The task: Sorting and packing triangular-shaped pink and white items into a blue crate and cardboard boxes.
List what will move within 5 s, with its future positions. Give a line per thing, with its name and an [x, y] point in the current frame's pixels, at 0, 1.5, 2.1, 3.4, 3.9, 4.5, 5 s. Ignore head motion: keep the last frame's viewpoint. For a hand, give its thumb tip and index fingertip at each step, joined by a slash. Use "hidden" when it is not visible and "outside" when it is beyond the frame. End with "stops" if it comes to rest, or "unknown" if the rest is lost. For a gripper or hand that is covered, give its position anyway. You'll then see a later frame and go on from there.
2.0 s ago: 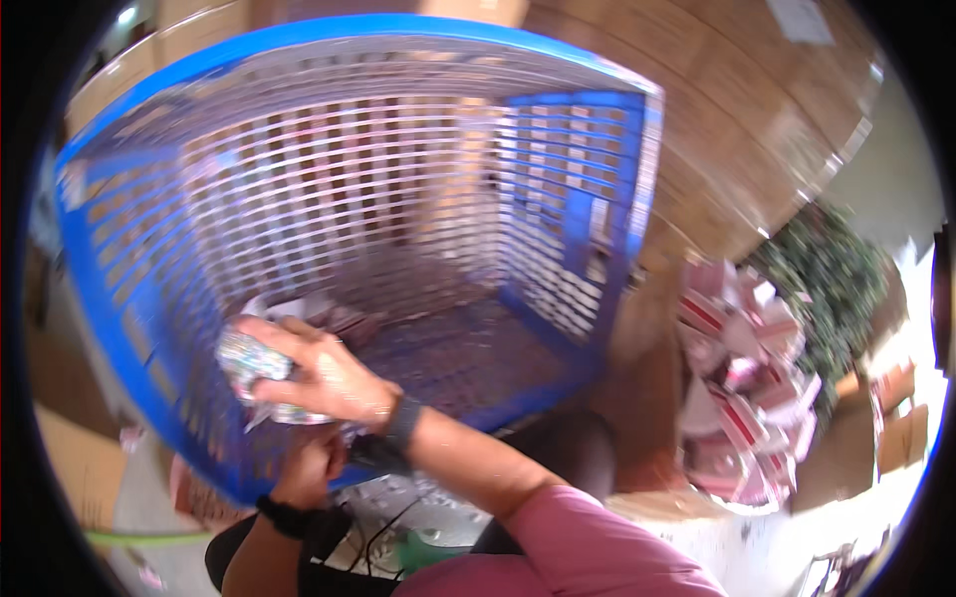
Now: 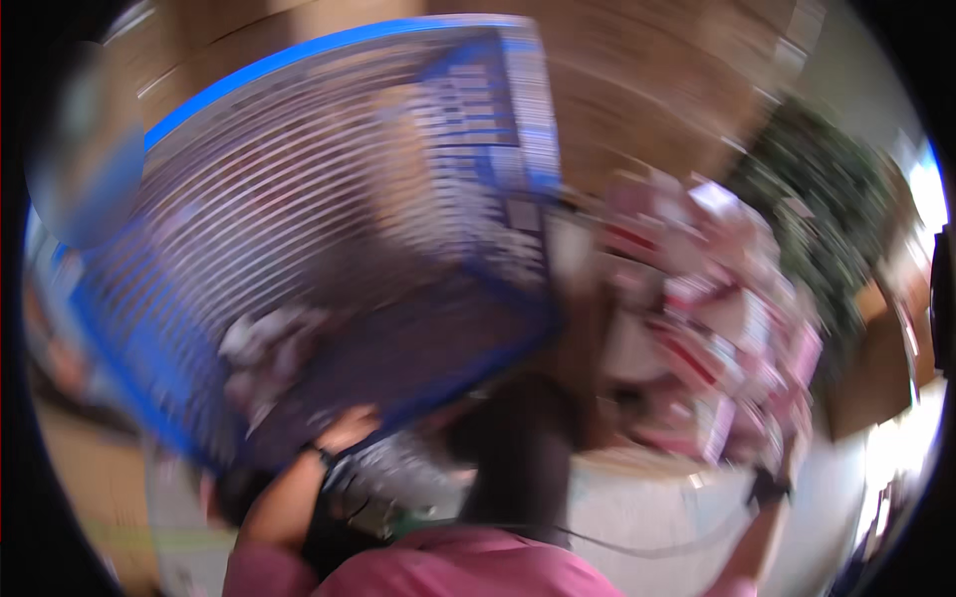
pink and white striped cake slice: hidden [287, 413] [277, 392] [315, 410] [318, 419] [312, 374] [334, 375]
pink and white striped cake slice: hidden [266, 385] [266, 384] [299, 410] [299, 409] [294, 349] [315, 339]
left hand: [384, 421]/[383, 420] [348, 465]/[347, 458] [340, 472]/[341, 470] [340, 417]/[336, 418] [342, 425]/[337, 422] [297, 380]/[310, 397] [269, 353]/[284, 369]
right hand: [788, 383]/[784, 359] [295, 407]/[274, 393] [271, 395]/[266, 374] [310, 411]/[304, 401] [320, 420]/[320, 407] [324, 385]/[305, 366] [336, 399]/[324, 363]

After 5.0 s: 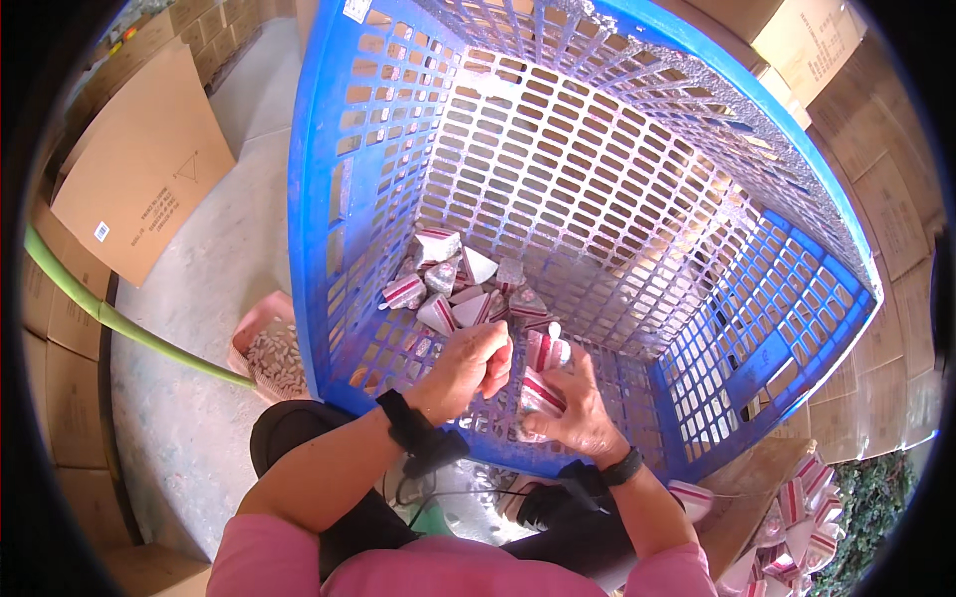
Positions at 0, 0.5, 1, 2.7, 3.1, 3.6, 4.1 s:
pink and white striped cake slice: [541, 403] [511, 458] [486, 493] hidden hidden hidden hidden
pink and white striped cake slice: [545, 351] [515, 407] [471, 437] hidden hidden hidden hidden
left hand: [507, 335]/[509, 365] [507, 406]/[493, 395] [449, 420]/[431, 437] [477, 457]/[476, 450] [494, 474]/[493, 466] [477, 447]/[474, 440] [449, 315]/[442, 296]
right hand: [526, 428]/[537, 381] [519, 486]/[507, 429] [511, 523]/[498, 482] outside unknown

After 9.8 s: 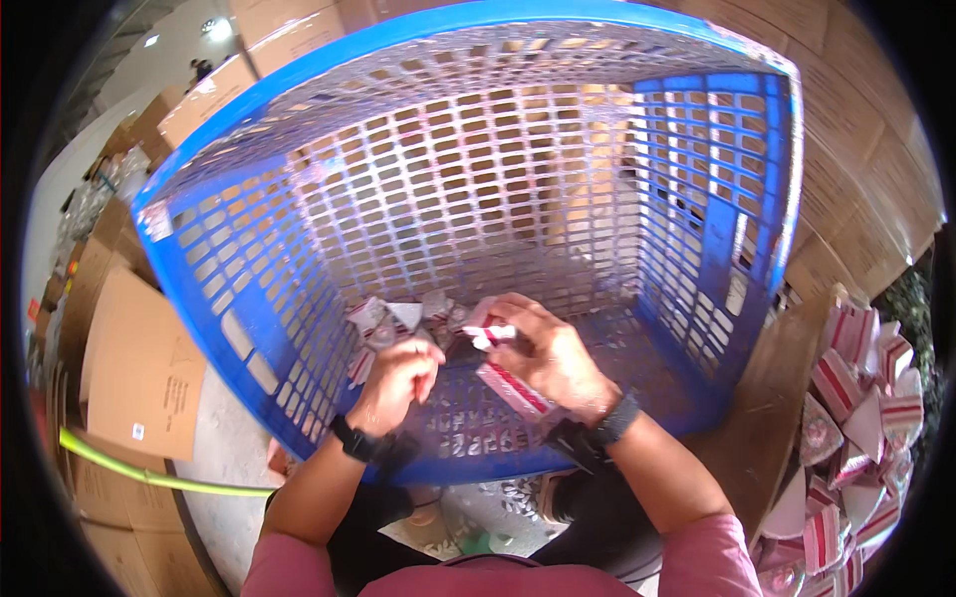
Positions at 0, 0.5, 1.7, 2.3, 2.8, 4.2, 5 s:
pink and white striped cake slice: [515, 388] [483, 449] [467, 354] [488, 379] [452, 397] hidden [874, 512]
pink and white striped cake slice: [485, 324] [460, 337] [605, 315] [543, 449] hidden hidden [843, 576]
left hand: [432, 351]/[443, 360] [459, 349]/[462, 365] [477, 359]/[477, 348] [497, 410]/[498, 362] [440, 399]/[430, 413] [502, 407]/[508, 404] [496, 416]/[501, 415]
right hand: [497, 354]/[487, 323] [480, 350]/[479, 327] [650, 296]/[639, 285] [496, 418]/[497, 369] [474, 433]/[481, 378] unknown

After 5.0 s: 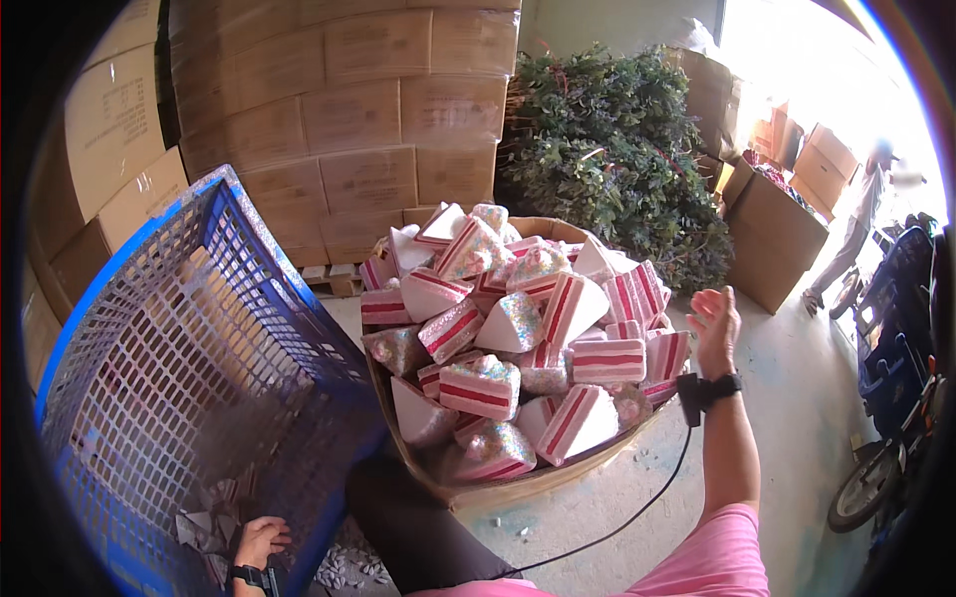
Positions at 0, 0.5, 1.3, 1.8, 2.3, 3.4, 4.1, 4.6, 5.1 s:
pink and white striped cake slice: [217, 566] [217, 566] [217, 566] [219, 569] [222, 557] [219, 499] [228, 482] [249, 507] [195, 493]
pink and white striped cake slice: hidden hidden hidden [229, 536] [229, 536] [229, 536] [243, 561] [238, 517] [153, 469]
left hand: [274, 525]/[281, 523] [271, 529]/[276, 527] [286, 538]/[291, 539] [234, 559]/[222, 556] [229, 553]/[229, 560] [266, 522]/[260, 527] [218, 567]/[220, 566] [214, 534]/[219, 538] [138, 507]/[158, 534]
right hand: [727, 286]/[704, 291] [703, 322]/[689, 318] [541, 371]/[537, 325] [216, 492]/[198, 480] [244, 482]/[228, 473] [215, 486]/[227, 493] [230, 459]/[241, 474] [231, 499]/[232, 491] [148, 450]/[141, 456]

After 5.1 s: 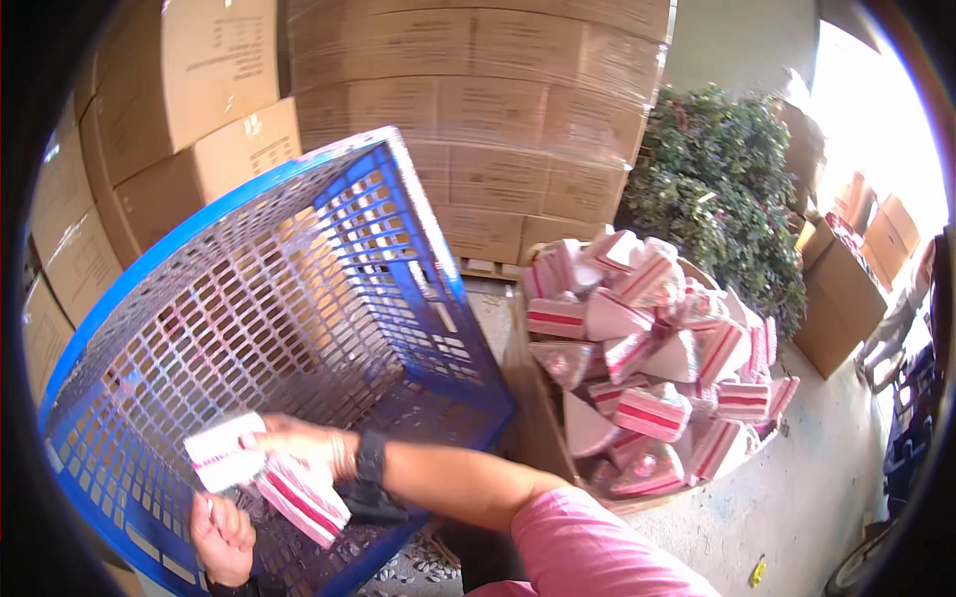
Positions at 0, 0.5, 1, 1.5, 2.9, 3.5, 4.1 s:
pink and white striped cake slice: [303, 497] [725, 222] hidden hidden hidden hidden hidden
pink and white striped cake slice: [226, 451] [688, 177] hidden hidden hidden hidden hidden
pink and white striped cake slice: [251, 485] [251, 485] [251, 485] [251, 485] [257, 491] [244, 519] [304, 452]
pink and white striped cake slice: [217, 497] [217, 497] [217, 497] [217, 497] [217, 497] [217, 497] [244, 495]
left hand: [194, 492]/[216, 526] [285, 495]/[291, 494] [297, 509]/[300, 511] [289, 500]/[291, 510] [267, 505]/[246, 480] [218, 509]/[232, 498] [255, 491]/[235, 478]
right hand: [241, 440]/[218, 439] [691, 181]/[705, 162] [687, 240]/[692, 205] [421, 164]/[407, 138] [337, 475]/[321, 464] [330, 475]/[317, 463] [281, 445]/[292, 435]

